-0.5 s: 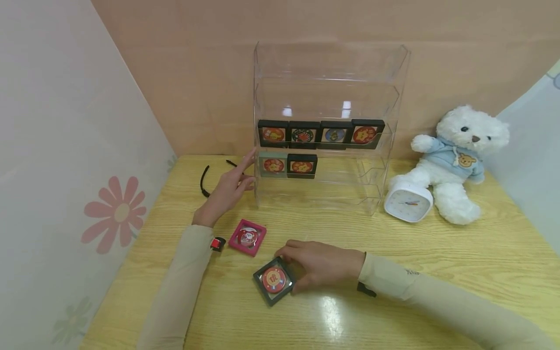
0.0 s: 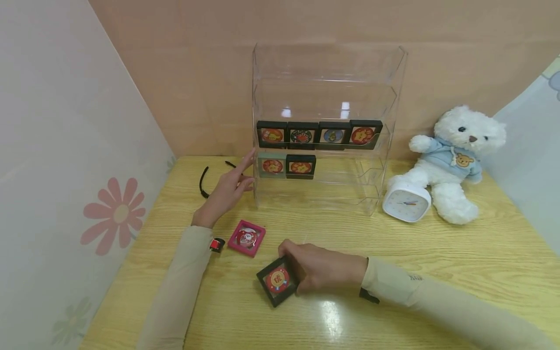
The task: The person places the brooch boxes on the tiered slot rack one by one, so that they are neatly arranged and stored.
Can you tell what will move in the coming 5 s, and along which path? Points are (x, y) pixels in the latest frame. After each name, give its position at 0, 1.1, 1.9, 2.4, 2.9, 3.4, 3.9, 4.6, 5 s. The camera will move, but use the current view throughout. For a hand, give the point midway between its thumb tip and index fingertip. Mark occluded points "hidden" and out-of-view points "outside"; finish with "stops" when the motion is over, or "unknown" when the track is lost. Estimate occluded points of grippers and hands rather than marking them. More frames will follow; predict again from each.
black brooch box with red and gold badge: (278, 281) (282, 281) (312, 222) (335, 174) (335, 161) (332, 166) stops
right hand: (293, 281) (295, 272) (334, 215) (357, 170) (358, 155) (351, 159) (347, 162) (347, 170) (316, 223)

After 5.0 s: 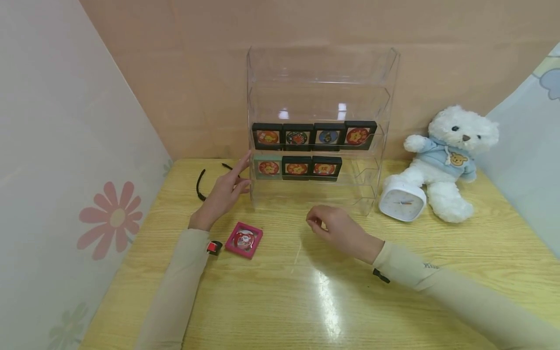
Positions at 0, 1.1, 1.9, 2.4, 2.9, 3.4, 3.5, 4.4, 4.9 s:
pink brooch box: (244, 240) (244, 240) (244, 239) (246, 240) (248, 244) (251, 244) (252, 245) (324, 179) (359, 152)
right hand: (312, 223) (267, 247) (256, 246) (257, 245) (261, 241) (262, 239) (263, 239) (346, 172) (385, 143)

